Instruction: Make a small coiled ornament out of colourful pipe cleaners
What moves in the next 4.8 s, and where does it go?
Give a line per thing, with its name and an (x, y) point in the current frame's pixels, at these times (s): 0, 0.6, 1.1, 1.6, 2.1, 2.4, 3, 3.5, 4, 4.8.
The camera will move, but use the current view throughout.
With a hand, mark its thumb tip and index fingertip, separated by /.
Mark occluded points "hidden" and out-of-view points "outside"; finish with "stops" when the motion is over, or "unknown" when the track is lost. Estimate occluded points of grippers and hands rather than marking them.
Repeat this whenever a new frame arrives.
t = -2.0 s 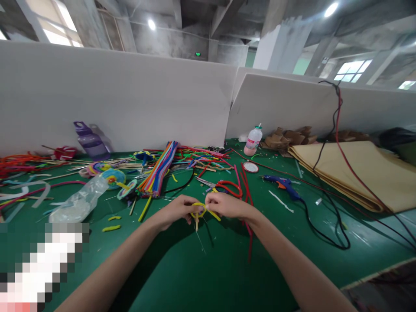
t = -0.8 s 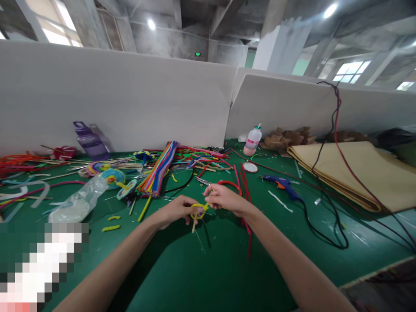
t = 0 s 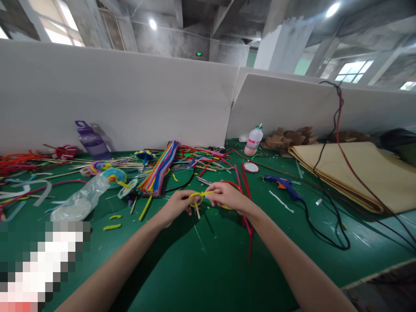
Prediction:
yellow pipe cleaner coil on a wooden stick: (196, 200) (199, 202) (199, 206) (205, 197) (203, 195) (200, 192) (200, 192) (202, 200) (203, 188) (204, 192)
left hand: (201, 197)/(202, 202) (204, 200)/(207, 203) (205, 204)/(207, 203) (191, 194)/(194, 184) (200, 198)/(201, 198) (197, 190)/(202, 191) (197, 191)/(199, 196) (199, 197)/(197, 202) (199, 195)/(198, 194) (199, 196)/(198, 197)
right hand: (206, 196)/(206, 196) (208, 202)/(206, 199) (208, 204)/(208, 204) (213, 196)/(218, 197) (212, 194)/(215, 195) (210, 190)/(211, 193) (209, 189)/(209, 187) (208, 196)/(207, 198) (210, 188)/(209, 190) (209, 191)/(211, 193)

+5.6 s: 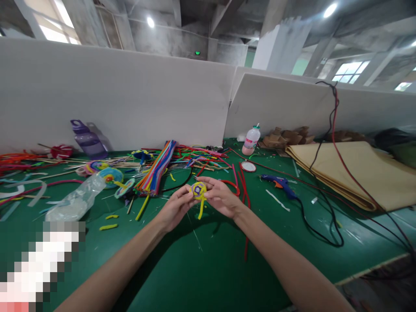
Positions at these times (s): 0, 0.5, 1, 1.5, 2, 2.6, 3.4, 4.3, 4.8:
yellow pipe cleaner coil on a wooden stick: (199, 190) (199, 189) (199, 201) (200, 202) (201, 209) (200, 206) (202, 193) stops
left hand: (194, 193)/(193, 195) (193, 193)/(191, 195) (197, 200)/(195, 200) (197, 202)/(195, 202) (200, 205)/(199, 204) (198, 199)/(199, 197) (198, 196)/(196, 190) (198, 198)/(196, 193) (196, 198)/(198, 196)
right hand: (205, 197)/(199, 180) (205, 196)/(201, 179) (205, 199)/(197, 186) (207, 198)/(200, 189) (208, 206)/(201, 196) (206, 205)/(201, 194) (206, 195)/(204, 192) stops

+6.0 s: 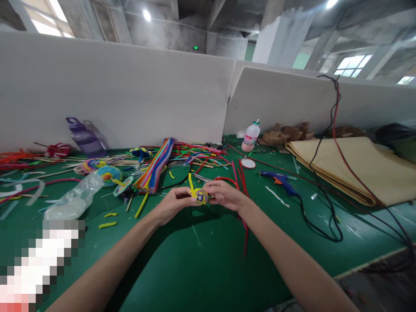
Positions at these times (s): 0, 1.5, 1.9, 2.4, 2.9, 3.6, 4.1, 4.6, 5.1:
left hand: (197, 201)/(197, 196) (195, 201)/(193, 201) (195, 197)/(195, 197) (198, 198)/(197, 193) (195, 200)/(197, 196) (193, 202)/(195, 199) (195, 201)/(197, 200) (197, 202)/(198, 201) (190, 195)/(190, 193)
right hand: (206, 191)/(205, 192) (205, 201)/(204, 200) (202, 198)/(201, 199) (208, 186)/(207, 183) (205, 198)/(204, 199) (205, 200)/(204, 204) (205, 201)/(203, 204) (204, 200)/(206, 202) (205, 187)/(204, 194)

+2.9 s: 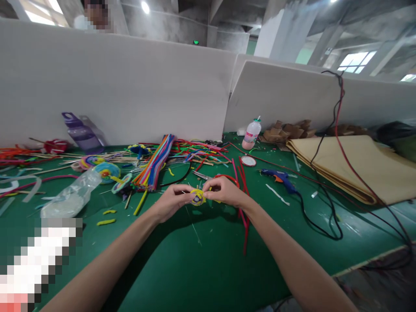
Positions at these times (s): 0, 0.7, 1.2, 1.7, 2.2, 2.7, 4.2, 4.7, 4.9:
yellow pipe cleaner coil on a wooden stick: (198, 197) (196, 202) (196, 201) (197, 199) (192, 193) (189, 180) (181, 179) stops
scissors with red and yellow handles: (218, 180) (218, 180) (218, 180) (218, 180) (218, 180) (218, 180) (207, 179) stops
left hand: (195, 197)/(196, 194) (193, 200)/(194, 197) (195, 199)/(196, 198) (197, 200)/(197, 198) (189, 192)/(189, 190) (190, 186)/(187, 184) (176, 180)/(177, 177) stops
right hand: (205, 195)/(203, 197) (205, 198)/(203, 201) (205, 199)/(203, 201) (204, 198)/(206, 199) (204, 185)/(204, 191) (221, 169)/(220, 173) (210, 191)/(210, 171) (208, 190)/(208, 174) (206, 191)/(207, 175)

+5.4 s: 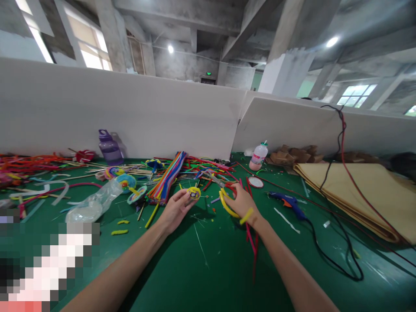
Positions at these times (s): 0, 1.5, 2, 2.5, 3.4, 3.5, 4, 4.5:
yellow pipe cleaner coil on a wooden stick: (194, 194) (205, 206) (204, 208) (205, 207) (206, 205) stops
short yellow pipe cleaner offcut: (246, 216) (247, 264) stops
left hand: (189, 194)/(190, 192) (202, 205)/(202, 204) (202, 206)/(203, 205) (202, 206)/(203, 204) (199, 209)/(208, 199) (199, 209)/(209, 200) (203, 208)/(209, 202) (205, 205)/(210, 203)
right hand: (223, 196)/(229, 188) (212, 202)/(212, 207) (211, 205)/(212, 209) (212, 205)/(213, 208) (213, 202)/(214, 205) stops

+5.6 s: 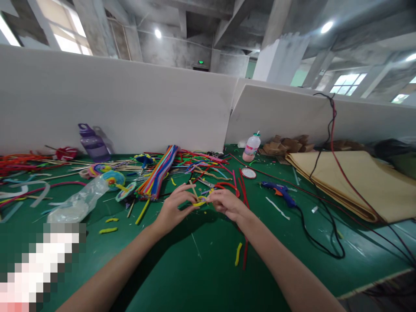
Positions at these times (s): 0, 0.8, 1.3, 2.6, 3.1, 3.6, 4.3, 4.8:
yellow pipe cleaner coil on a wooden stick: (199, 203) (194, 201) (198, 198) (196, 194) (196, 196) (196, 196) (197, 196) (198, 201)
left hand: (197, 206)/(197, 206) (192, 196)/(193, 197) (196, 198)/(194, 201) (192, 195)/(190, 198) (194, 196)/(191, 199) (193, 196)/(190, 198) (194, 196)/(191, 200) (196, 199)/(193, 201)
right hand: (207, 200)/(211, 201) (205, 197)/(203, 199) (208, 195)/(204, 197) (203, 194)/(201, 192) (203, 195)/(201, 198) (203, 195)/(202, 197) (207, 192)/(204, 197) (207, 198)/(204, 200)

